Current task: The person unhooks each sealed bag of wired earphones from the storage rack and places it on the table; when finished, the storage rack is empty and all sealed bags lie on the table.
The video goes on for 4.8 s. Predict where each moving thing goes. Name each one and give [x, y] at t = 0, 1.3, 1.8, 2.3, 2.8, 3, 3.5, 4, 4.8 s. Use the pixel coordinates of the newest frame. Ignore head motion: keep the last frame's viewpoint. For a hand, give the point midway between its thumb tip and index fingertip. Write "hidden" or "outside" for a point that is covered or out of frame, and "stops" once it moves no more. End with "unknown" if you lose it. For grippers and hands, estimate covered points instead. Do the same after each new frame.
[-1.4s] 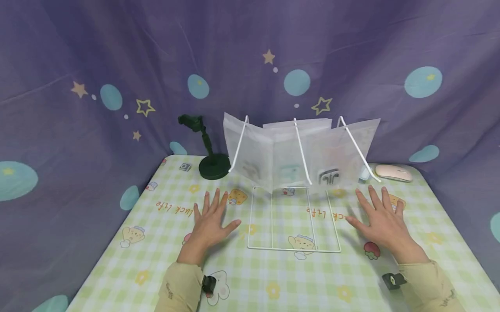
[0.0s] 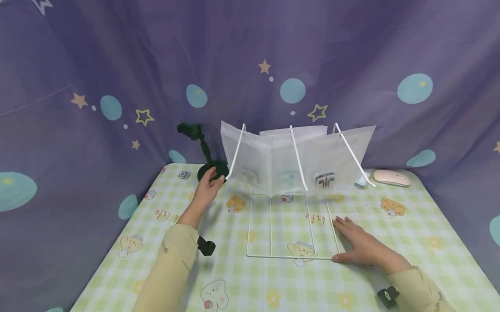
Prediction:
sealed bag of dark earphones: [248, 160] [248, 163] [247, 166] [246, 169] [245, 177] [244, 183] [242, 193] [241, 202] [233, 217]
left hand: [214, 171] [230, 181] [231, 189] [229, 192] [225, 200] [223, 206] [221, 218] [219, 227] [209, 243]

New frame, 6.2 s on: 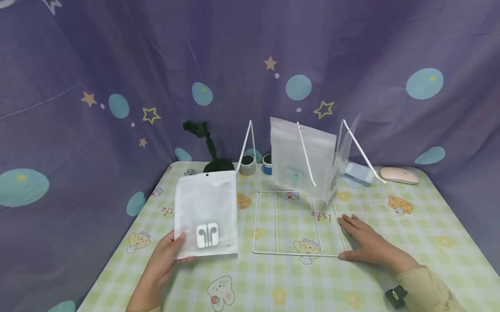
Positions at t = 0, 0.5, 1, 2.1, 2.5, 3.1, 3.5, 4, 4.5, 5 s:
sealed bag of dark earphones: [206, 214] [220, 218] [225, 217] [234, 215] stops
left hand: [182, 230] [194, 227] [199, 225] [197, 225] [194, 221] [231, 207] [257, 200] [271, 186] [272, 182] [282, 193]

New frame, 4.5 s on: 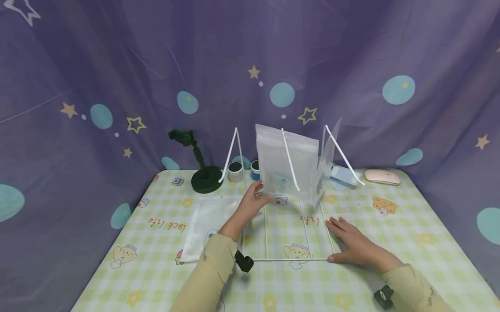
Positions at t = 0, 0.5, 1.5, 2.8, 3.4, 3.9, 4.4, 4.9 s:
sealed bag of teal earphones: [287, 164] [286, 169] [283, 174] [291, 190] [292, 207] [295, 222] [279, 222] [209, 213]
left hand: [260, 187] [270, 199] [276, 191] [275, 216] [270, 233] [265, 245] [255, 248] [205, 237]

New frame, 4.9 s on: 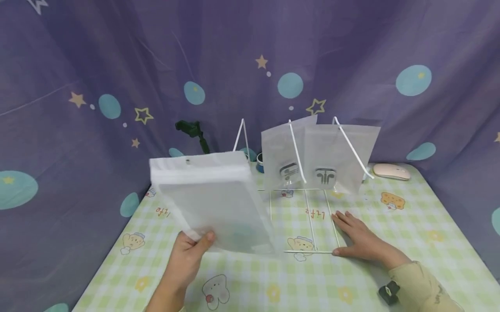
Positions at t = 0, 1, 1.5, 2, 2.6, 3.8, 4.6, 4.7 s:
sealed bag of teal earphones: [214, 205] [119, 186] [129, 193] [150, 210] [163, 219] stops
left hand: [211, 228] [120, 214] [116, 217] [125, 224] [138, 225] [137, 228] [208, 216] [227, 224]

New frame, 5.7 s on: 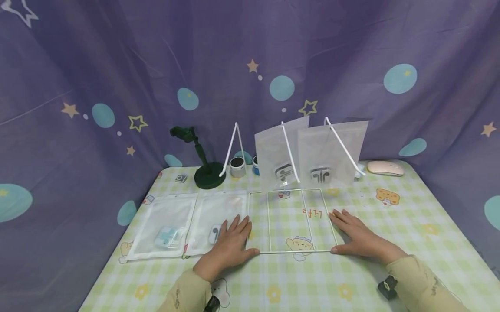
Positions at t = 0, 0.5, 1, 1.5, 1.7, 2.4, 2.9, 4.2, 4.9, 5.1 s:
sealed bag of dark earphones: [331, 156] [331, 156] [331, 156] [331, 156] [331, 156] [331, 156] [331, 156] [333, 159] [334, 164] [337, 169]

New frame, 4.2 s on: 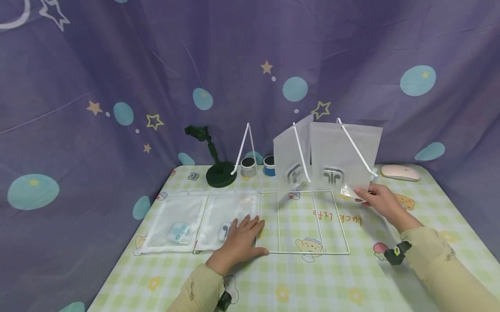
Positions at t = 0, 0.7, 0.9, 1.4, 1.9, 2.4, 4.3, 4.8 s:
sealed bag of dark earphones: [345, 160] [347, 165] [350, 170] [357, 178] [363, 189] [372, 199] [402, 195] [376, 212]
right hand: [349, 190] [358, 197] [361, 203] [370, 209] [380, 220] [392, 229] [419, 227] [394, 235]

